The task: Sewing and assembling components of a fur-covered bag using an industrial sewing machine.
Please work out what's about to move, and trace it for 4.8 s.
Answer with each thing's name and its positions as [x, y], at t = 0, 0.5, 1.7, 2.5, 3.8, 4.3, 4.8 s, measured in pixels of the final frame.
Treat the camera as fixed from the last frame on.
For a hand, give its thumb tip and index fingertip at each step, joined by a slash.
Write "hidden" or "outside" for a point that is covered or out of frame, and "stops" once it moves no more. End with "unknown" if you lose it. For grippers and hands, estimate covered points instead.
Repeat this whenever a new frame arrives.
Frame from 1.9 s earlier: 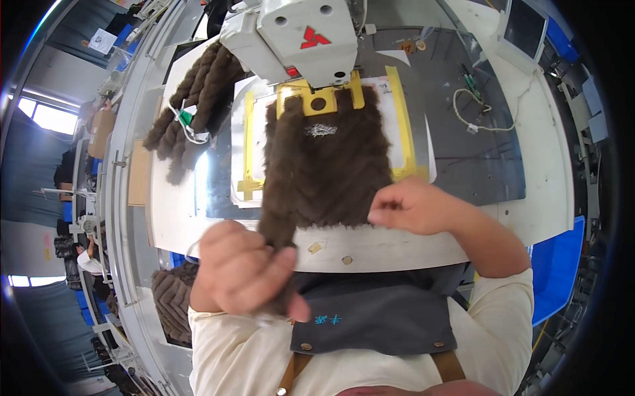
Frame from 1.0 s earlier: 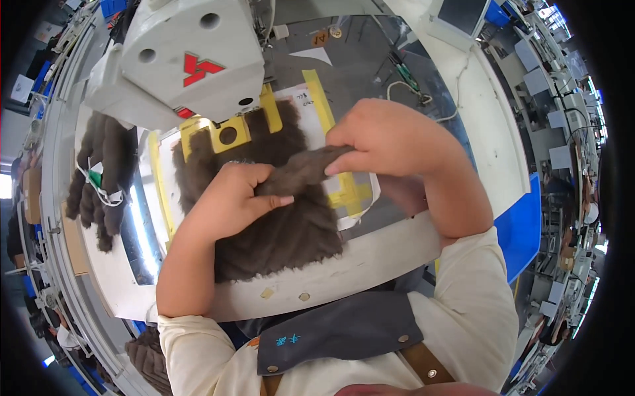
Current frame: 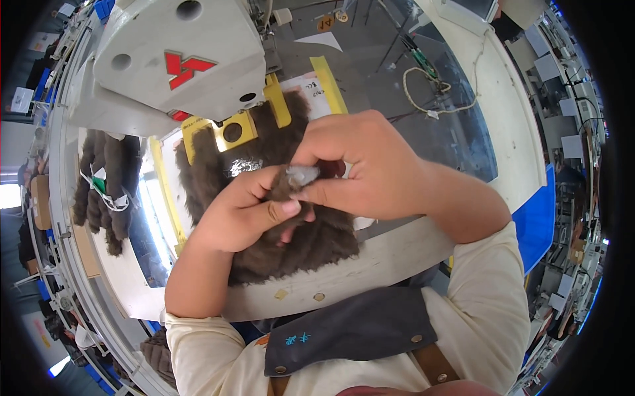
brown fur handle strip: [285, 198] [283, 194] [275, 176] [275, 176] [285, 198] stops
green thread snips: [421, 59] [421, 59] [344, 142] [339, 146] [310, 188] [324, 187] [328, 184]
left hand: [298, 201]/[309, 191] [300, 196]/[295, 174] [283, 181]/[278, 154] [285, 184]/[281, 158] [298, 210]/[293, 178] stops
right hand: [308, 192]/[302, 175] [306, 191]/[301, 170] [348, 152]/[341, 118] [355, 172]/[345, 127] [358, 190]/[341, 172] [370, 188]/[356, 168] [378, 191]/[366, 170]

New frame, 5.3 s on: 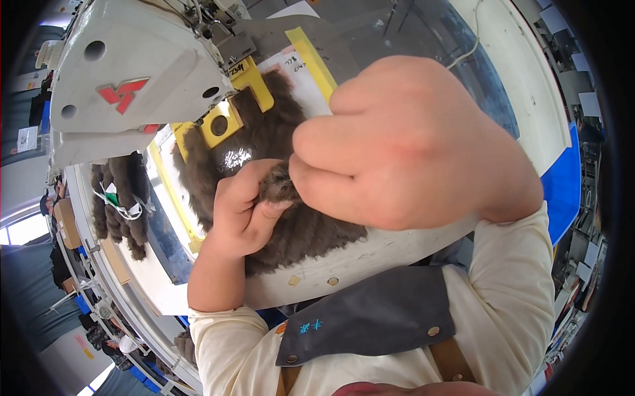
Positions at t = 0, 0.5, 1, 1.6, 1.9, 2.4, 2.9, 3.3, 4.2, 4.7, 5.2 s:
brown fur handle strip: [275, 188] [276, 172] [284, 160] [283, 148] [279, 165] [276, 195] [266, 203] [265, 206] [271, 210] [276, 204] [282, 206]
green thread snips: [335, 63] [353, 17] [369, 29] stops
left hand: [291, 195]/[284, 167] [266, 181]/[271, 160] [285, 178]/[285, 162] [285, 162]/[266, 134] [257, 162]/[263, 128] [253, 150]/[257, 130] [242, 137]/[247, 124] [243, 134]/[247, 121] [249, 137]/[249, 130] [255, 135]/[250, 123] [259, 134]/[251, 127]
right hand: [348, 172]/[340, 161] [350, 24]/[359, 6] [290, 188]/[278, 152] [286, 119]/[292, 113] [258, 100]/[264, 93] [248, 102]/[266, 80] [258, 94]/[265, 81] [258, 86]/[262, 76] [259, 87]/[263, 76] [289, 114]/[273, 101] [293, 109]/[288, 103]

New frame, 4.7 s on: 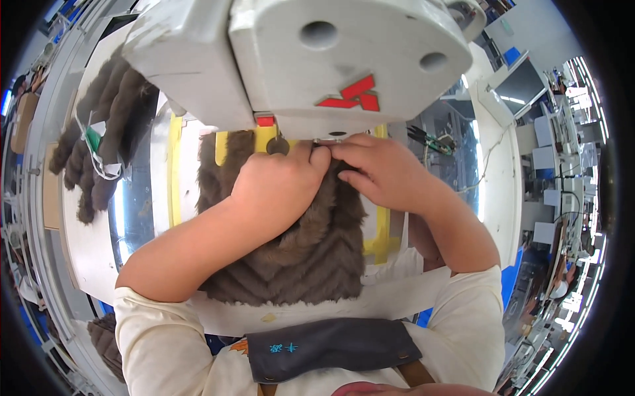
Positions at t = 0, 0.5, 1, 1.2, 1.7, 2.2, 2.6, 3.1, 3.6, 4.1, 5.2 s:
brown fur handle strip: [293, 246] [294, 249] [298, 246] [298, 246] [298, 249] [299, 250] [299, 250] [301, 234] [297, 225] [286, 225] [286, 244]
left hand: [298, 173]/[303, 161] [303, 174]/[302, 166] [297, 178]/[300, 169] [293, 181]/[298, 168] [292, 194]/[314, 166] [294, 200]/[316, 167] [293, 202]/[316, 165] [295, 190]/[319, 152] [281, 185]/[301, 149] [274, 179]/[299, 150] [267, 210]/[300, 167]
right hand: [345, 175]/[335, 155] [345, 171]/[344, 164] [345, 169]/[336, 158] [344, 167]/[336, 158] [343, 166]/[333, 154] [351, 159]/[333, 145] [356, 154]/[333, 143] [359, 135]/[344, 125] [352, 124]/[344, 114] [349, 157]/[330, 144] [341, 175]/[321, 168]

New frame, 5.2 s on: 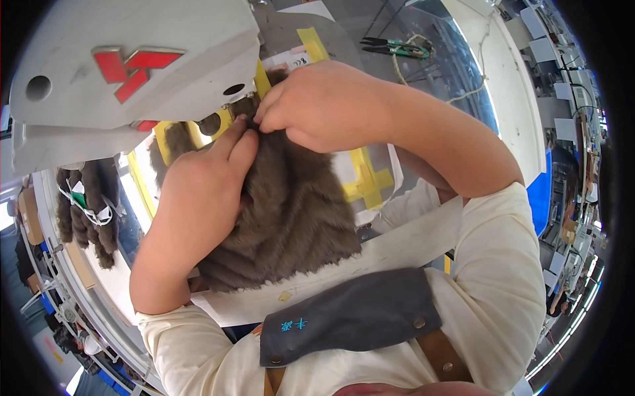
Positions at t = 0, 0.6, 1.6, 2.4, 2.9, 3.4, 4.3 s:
brown fur handle strip: [256, 223] [266, 225] [346, 181] [514, 196] [540, 200] hidden hidden
brown fur bag panel with black tabs: [273, 203] [273, 203] [326, 173] [553, 205] [539, 213] [497, 184] hidden
left hand: [235, 191]/[247, 135] [243, 204]/[257, 141] [307, 219]/[295, 199] [311, 228]/[320, 184] [301, 196]/[297, 153] [294, 198]/[280, 154] [299, 212]/[283, 197]
right hand: [298, 123]/[276, 125] [309, 129]/[291, 131] [375, 134]/[377, 112] [584, 208]/[588, 190] [559, 215]/[562, 205] [497, 208]/[494, 212] [554, 140]/[554, 135]

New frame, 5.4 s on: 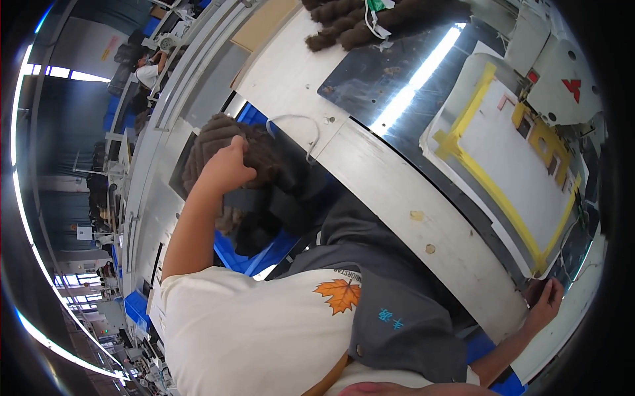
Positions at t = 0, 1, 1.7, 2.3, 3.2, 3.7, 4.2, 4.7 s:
brown fur bag panel with black tabs: [253, 163] [248, 183] [461, 127] [539, 209] [496, 244] [486, 241] [482, 233] [476, 231]
left hand: [263, 170]/[241, 152] [240, 191]/[236, 183] [394, 44]/[415, 29] [500, 158]/[532, 135] [491, 169]/[495, 170] [477, 169]/[485, 168] [510, 132]/[503, 132] [495, 97]/[480, 92]
right hand: [552, 284]/[553, 280] [549, 283]/[549, 281] [549, 241]/[565, 224] [536, 282]/[563, 259] [555, 233]/[556, 212] [549, 218]/[545, 211] [553, 182]/[551, 179] [560, 191]/[561, 207]

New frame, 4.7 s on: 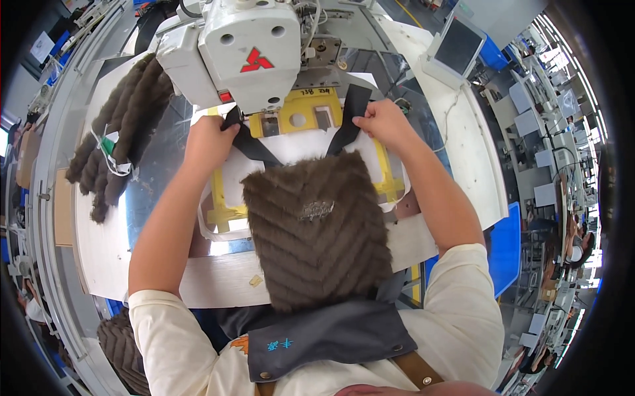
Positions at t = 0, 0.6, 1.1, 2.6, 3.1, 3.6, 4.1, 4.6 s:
brown fur bag panel with black tabs: [317, 230] [315, 212] [313, 214] [315, 214] [307, 213] [315, 215] [316, 217] [314, 232]
left hand: [235, 127]/[223, 135] [229, 115]/[226, 108] [256, 185]/[243, 163] [261, 179]/[265, 162] [254, 188]/[256, 164] [260, 183]/[265, 158] [263, 192]/[266, 163] [260, 209]/[268, 164]
right hand: [355, 120]/[369, 127] [351, 97]/[354, 96] [361, 168]/[362, 156] [355, 87]/[363, 90] [365, 111]/[367, 110] [346, 126]/[353, 137] [359, 134]/[368, 132] [362, 206]/[367, 190]

